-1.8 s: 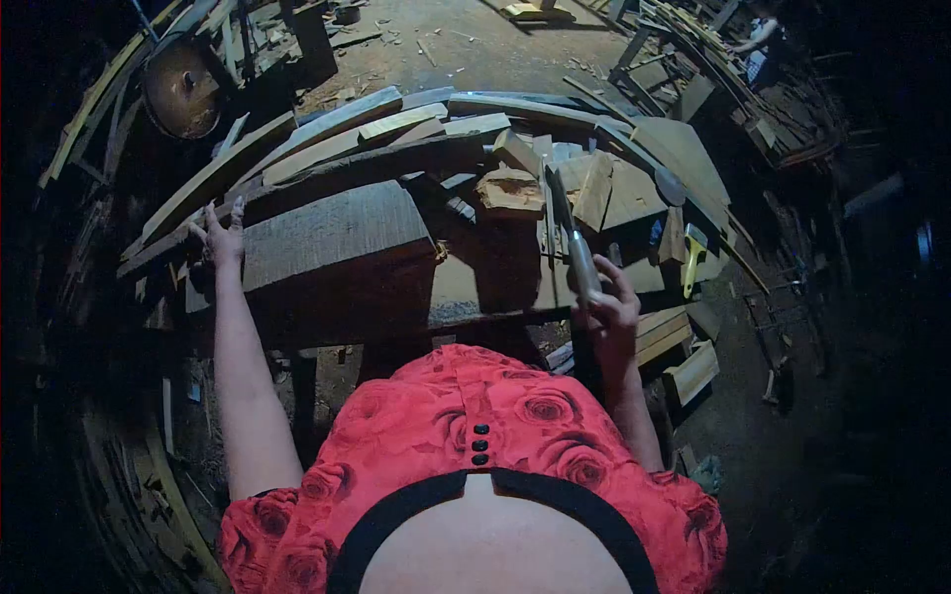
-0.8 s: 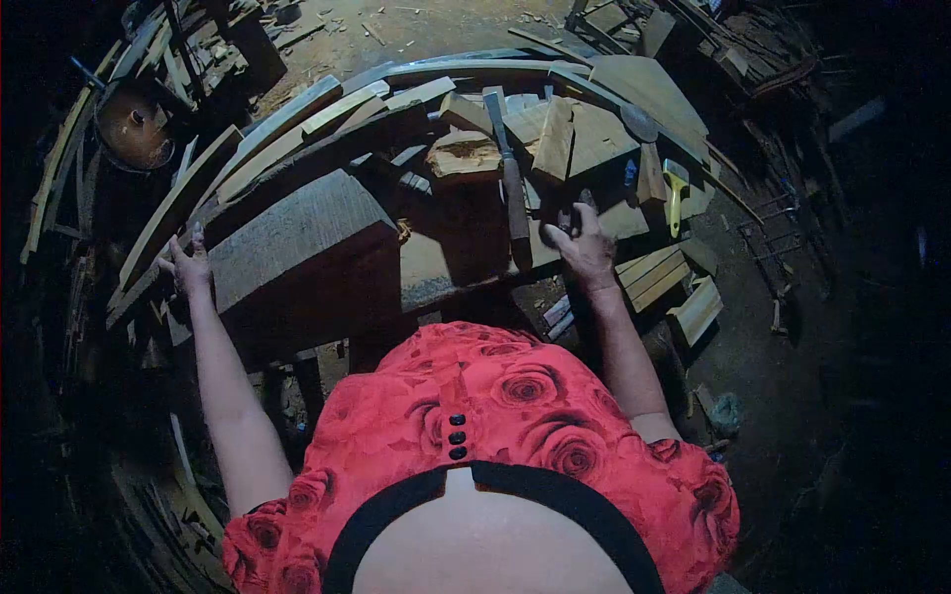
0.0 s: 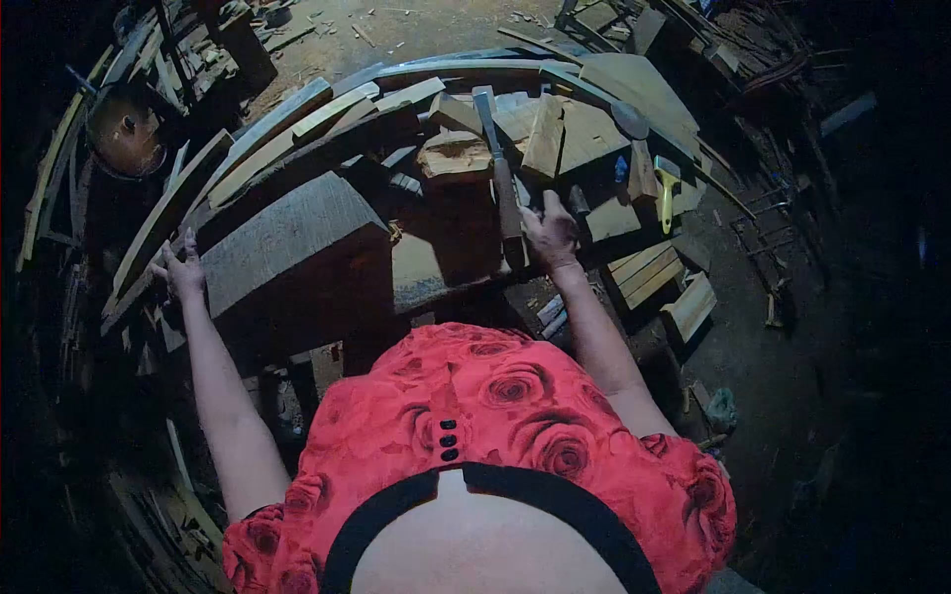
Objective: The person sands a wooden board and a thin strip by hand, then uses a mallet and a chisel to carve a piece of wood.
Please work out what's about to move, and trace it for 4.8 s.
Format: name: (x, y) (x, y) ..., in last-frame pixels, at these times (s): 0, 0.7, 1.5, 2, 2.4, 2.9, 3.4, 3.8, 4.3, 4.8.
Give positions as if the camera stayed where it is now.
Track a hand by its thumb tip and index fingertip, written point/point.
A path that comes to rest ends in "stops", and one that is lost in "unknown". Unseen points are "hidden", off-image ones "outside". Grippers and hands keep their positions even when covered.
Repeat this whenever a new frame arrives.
narrow chisel with dark round handle: (580, 211) (587, 221) (565, 236) (498, 144) (330, 270) (199, 307) (206, 307) (194, 286) (233, 263) (285, 223)
notched, carved wood block: (455, 157) (455, 157) (455, 157) (455, 157) (455, 157) (455, 157) (445, 165) (412, 271) (422, 237) (428, 241)
right hand: (523, 207)/(541, 207) (578, 225)/(585, 208) (630, 277)/(618, 236) (588, 193)/(583, 167) (468, 253)/(456, 211) (478, 187)/(464, 157) (474, 186)/(466, 162) (436, 287)/(429, 275) (446, 250)/(443, 245) (459, 225)/(456, 201)

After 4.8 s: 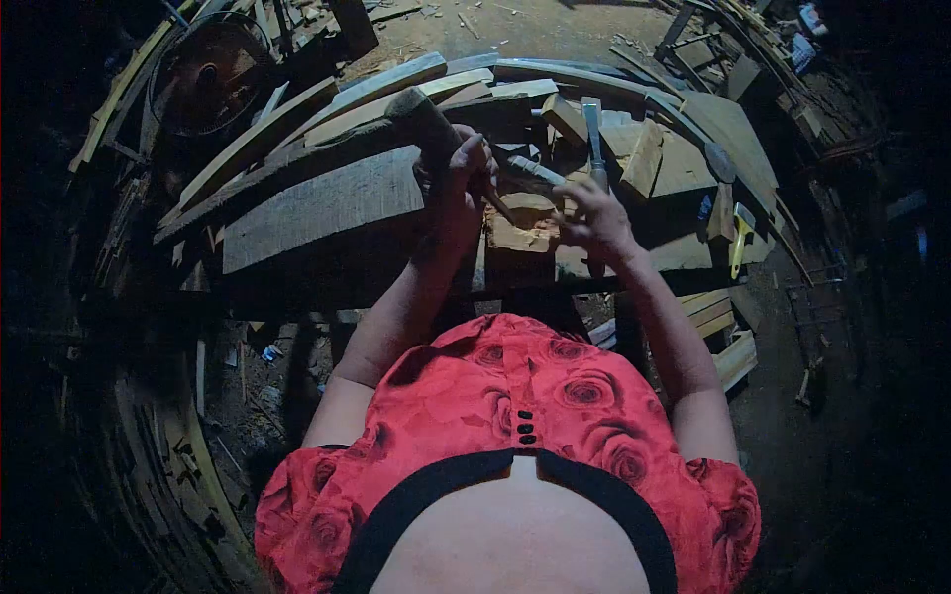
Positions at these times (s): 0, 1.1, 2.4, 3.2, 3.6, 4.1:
narrow chisel with dark round handle: (450, 151) (474, 155) (482, 153) (480, 144) (479, 148) (491, 153)
flat wooden mallet stick: (532, 169) (564, 163) (585, 191) outside outside (504, 35)
left hand: (477, 145)/(473, 139) (510, 146)/(501, 149) (524, 141)/(513, 145) (517, 132)/(504, 140) (522, 137)/(508, 146) (534, 147)/(519, 149)
right hand: (559, 219)/(559, 197) (575, 176)/(586, 165) (596, 233)/(613, 206) (619, 55)/outside (584, 103)/(605, 42) (598, 143)/(619, 81)

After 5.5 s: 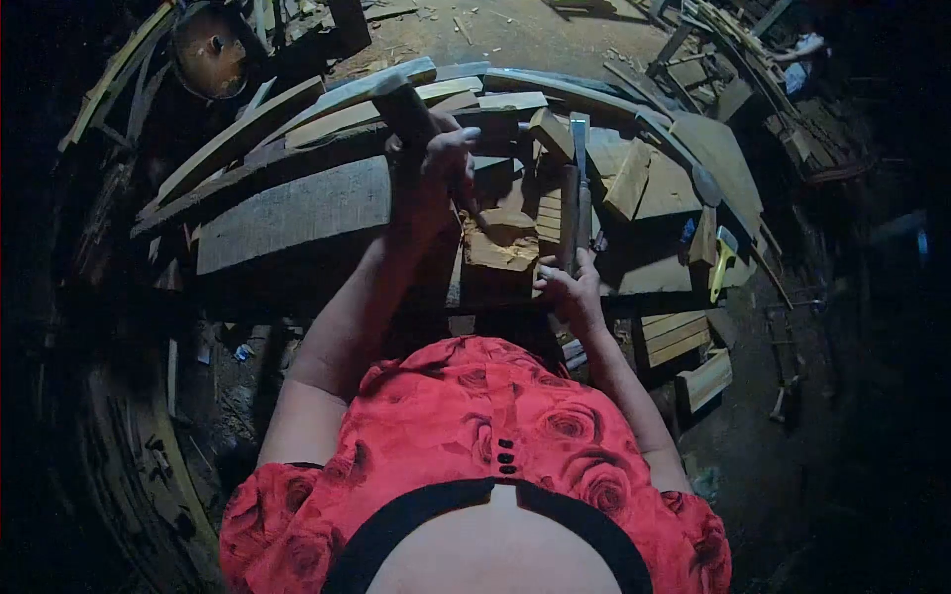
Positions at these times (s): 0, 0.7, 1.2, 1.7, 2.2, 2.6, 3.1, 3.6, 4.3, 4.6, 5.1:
narrow chisel with dark round handle: (428, 148) (488, 267) (480, 264) (477, 265) (480, 264) (504, 247) (506, 225) (496, 225) (472, 145) (489, 136) (523, 134)
notched, carved wood block: (501, 242) (501, 242) (501, 242) (501, 242) (501, 242) (523, 229) (525, 209) (514, 223) stops
flat wooden mallet stick: (569, 226) (581, 227) (652, 165) (661, 181) (661, 181) (661, 181) (661, 181) (661, 181) (636, 171) (637, 168) (646, 174)
short pale wooden block: hidden (525, 194) (525, 194) (521, 193) (527, 181) (563, 162) (565, 173) stops
left hand: (461, 128)/(456, 133) (461, 293)/(484, 246) (464, 286)/(480, 248) (464, 282)/(478, 251) (468, 280)/(481, 250) (488, 268)/(502, 236) (488, 246)/(503, 213) (490, 250)/(496, 210) (500, 132)/(490, 112) (528, 129)/(519, 113) (564, 142)/(550, 131)
right hand: (545, 268)/(556, 255) (553, 275)/(549, 258) (633, 196)/(660, 180) (529, 217)/(522, 187) (527, 214)/(514, 186) (573, 182)/(572, 169) (564, 206)/(574, 185) (607, 196)/(624, 169) (622, 194)/(647, 173) (624, 195)/(648, 175) (633, 193)/(657, 177)

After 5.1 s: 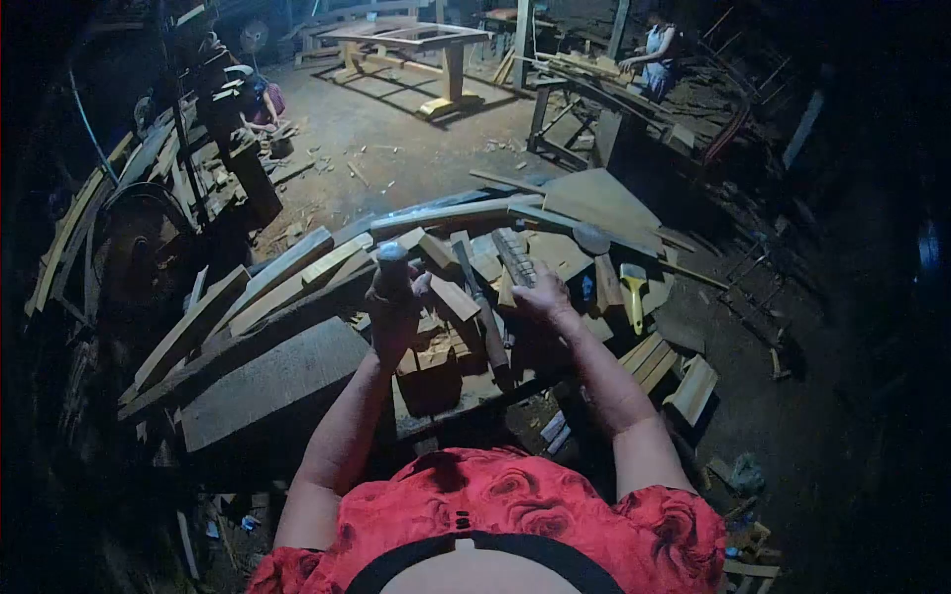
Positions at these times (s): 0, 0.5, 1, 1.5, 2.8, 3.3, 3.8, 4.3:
flat wooden mallet stick: (519, 264) (413, 240) (384, 245) (387, 245) (455, 255) stops
left hand: (428, 279)/(415, 274) (421, 272)/(408, 271) (423, 282)/(407, 254) (426, 279)/(406, 260) (422, 280)/(405, 269) stops
right hand: (516, 284)/(534, 259) (454, 274)/(464, 245) (441, 277)/(450, 243) (453, 275)/(452, 230) (452, 287)/(474, 269) (454, 290)/(474, 272) (455, 291)/(476, 267) (455, 287)/(475, 263)

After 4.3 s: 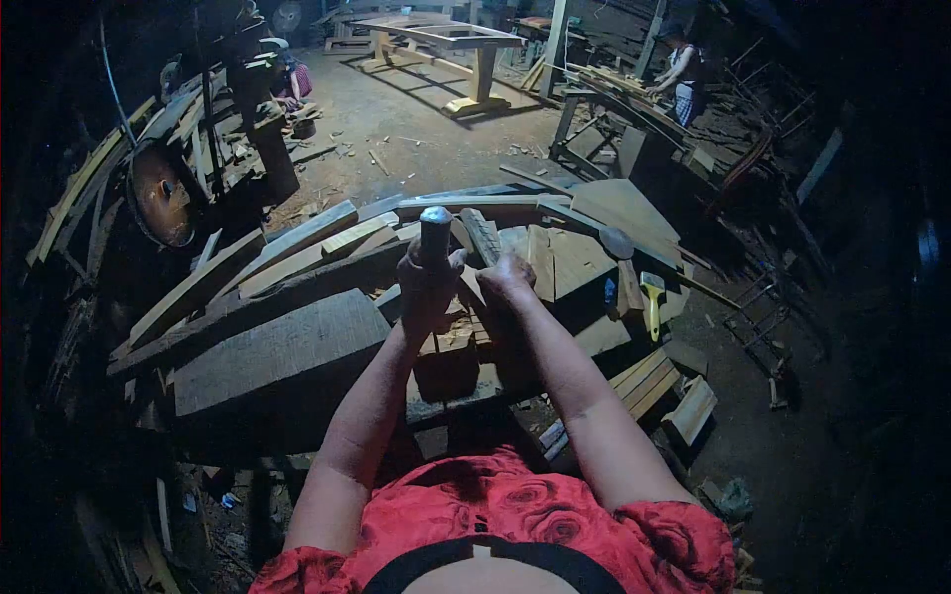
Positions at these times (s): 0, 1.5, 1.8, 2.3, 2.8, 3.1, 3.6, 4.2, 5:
narrow chisel with dark round handle: (434, 249) (415, 251) (413, 251) (420, 251) (418, 253) (432, 256) stops
flat wooden mallet stick: (483, 242) (487, 238) (483, 241) (483, 239) (482, 240) (481, 240) (480, 241) (479, 240) (450, 199)
left hand: (461, 257)/(446, 244) (442, 255)/(424, 244) (442, 257)/(425, 248) (448, 260)/(433, 243) (447, 258)/(429, 243) (460, 262)/(447, 247) (463, 259)/(448, 243) (464, 262)/(449, 240) (464, 267)/(450, 240)
right hand: (480, 274)/(502, 253) (479, 274)/(509, 250) (479, 271)/(503, 244) (479, 272)/(506, 252) (474, 271)/(503, 249) (478, 272)/(505, 253) (480, 272)/(504, 255) (475, 278)/(505, 251) (482, 253)/(488, 198)

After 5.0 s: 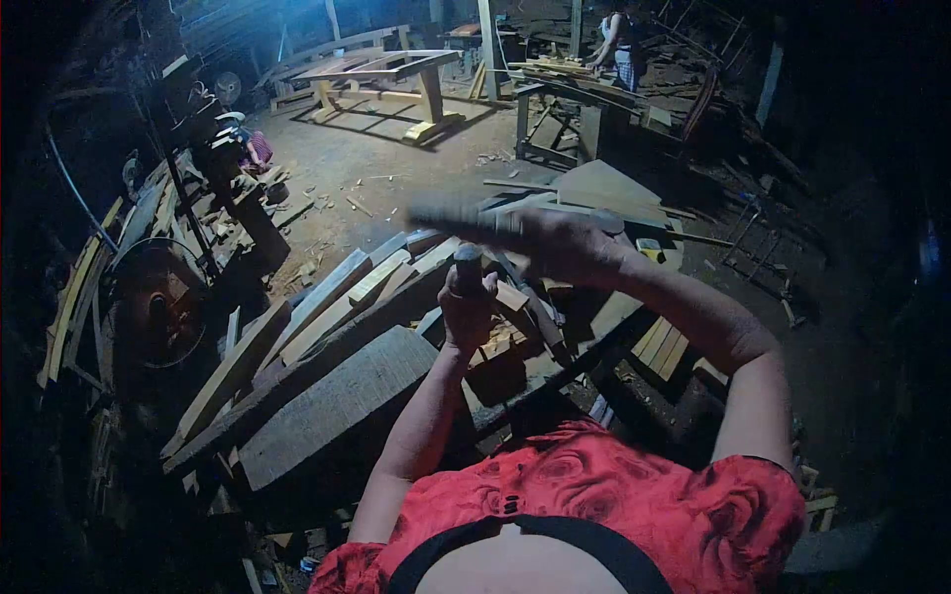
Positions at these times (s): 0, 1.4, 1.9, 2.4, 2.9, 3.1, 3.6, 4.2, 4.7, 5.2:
narrow chisel with dark round handle: (468, 279) (456, 296) (476, 278) (506, 277) (514, 277) (511, 273) (508, 277) (407, 298) (445, 277) (455, 274)
flat wooden mallet stick: (478, 226) (505, 310) (513, 319) (551, 267) (597, 190) (555, 249) (604, 190) (569, 290) (526, 164) (487, 142)
left hand: (494, 279)/(477, 260) (487, 298)/(476, 297) (503, 286)/(492, 279) (526, 295)/(521, 272) (533, 292)/(529, 278) (530, 295)/(524, 279) (527, 294)/(526, 273) (422, 275)/(424, 281) (472, 275)/(454, 274) (481, 275)/(462, 264)
right hand: (516, 263)/(509, 218) (509, 349)/(527, 335) (508, 349)/(526, 332) (537, 304)/(546, 282) (588, 263)/(596, 223) (578, 285)/(579, 245) (584, 262)/(595, 237) (565, 332)/(573, 317) (532, 246)/(546, 217) (502, 232)/(508, 192)

